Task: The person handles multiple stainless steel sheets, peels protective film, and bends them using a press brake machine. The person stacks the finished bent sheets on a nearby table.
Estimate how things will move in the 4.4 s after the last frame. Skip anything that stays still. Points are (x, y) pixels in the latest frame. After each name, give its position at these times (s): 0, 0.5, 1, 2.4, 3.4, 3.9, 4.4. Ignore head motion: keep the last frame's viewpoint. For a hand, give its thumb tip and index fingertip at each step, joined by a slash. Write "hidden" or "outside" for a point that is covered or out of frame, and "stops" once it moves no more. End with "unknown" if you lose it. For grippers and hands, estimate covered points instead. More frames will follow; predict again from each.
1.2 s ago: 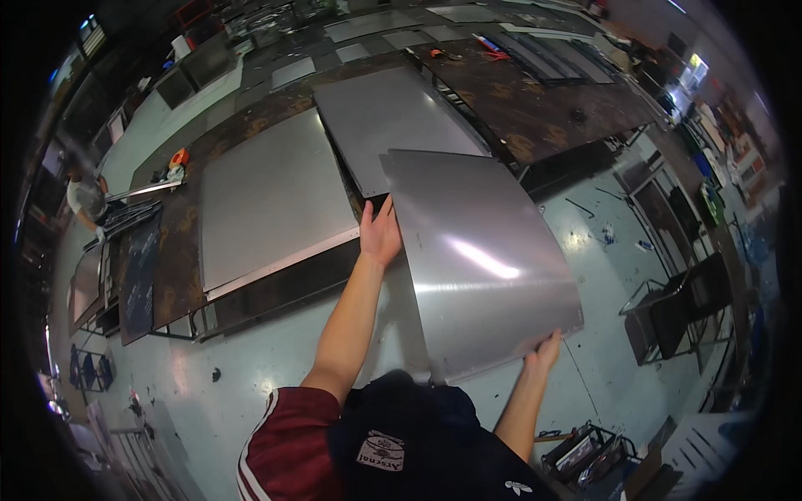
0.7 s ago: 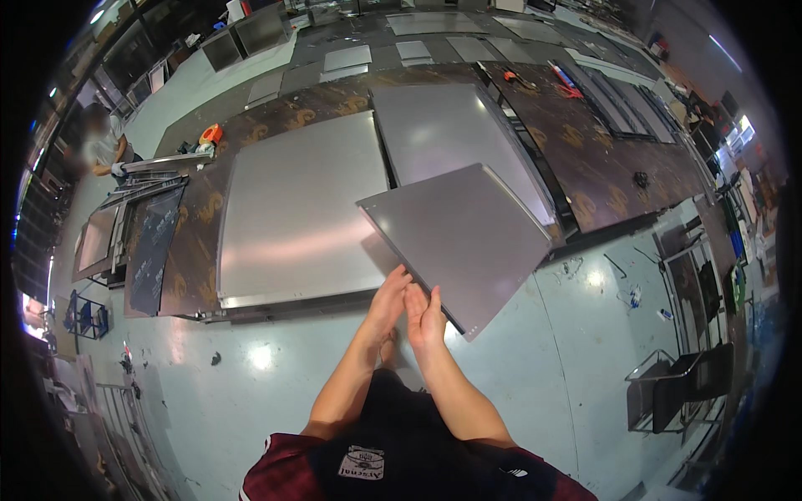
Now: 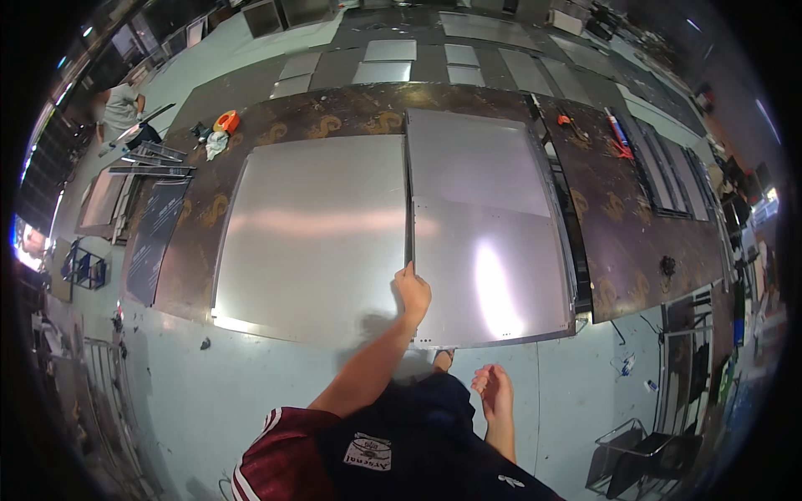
bent stainless steel sheet: (489, 271) (485, 251) (486, 244) hidden hidden hidden hidden
left hand: (416, 276)/(410, 261) (405, 261)/(401, 250) (427, 247)/(409, 233) (359, 500)/(365, 499) outside unknown
right hand: (497, 366)/(486, 367) (565, 336)/(556, 339) (553, 315)/(544, 320) (228, 416)/(237, 418) outside unknown

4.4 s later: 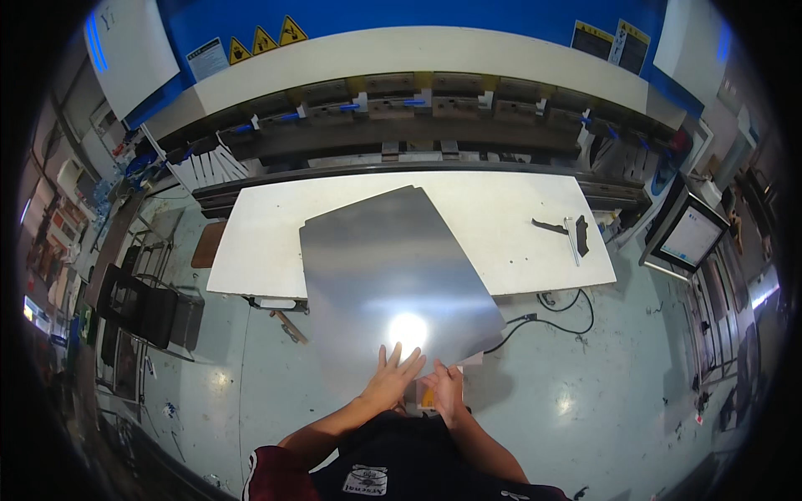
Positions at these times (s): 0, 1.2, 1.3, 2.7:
flat steel sheet with dark film on one side: (393, 286) (425, 242) (425, 242) (425, 236)
left hand: (400, 378)/(422, 355) (410, 328)/(434, 313) (410, 327)/(434, 312) (413, 326)/(434, 302)
right hand: (437, 359)/(434, 362) (455, 450)/(456, 454) (453, 446)/(454, 450) (465, 438)/(465, 433)

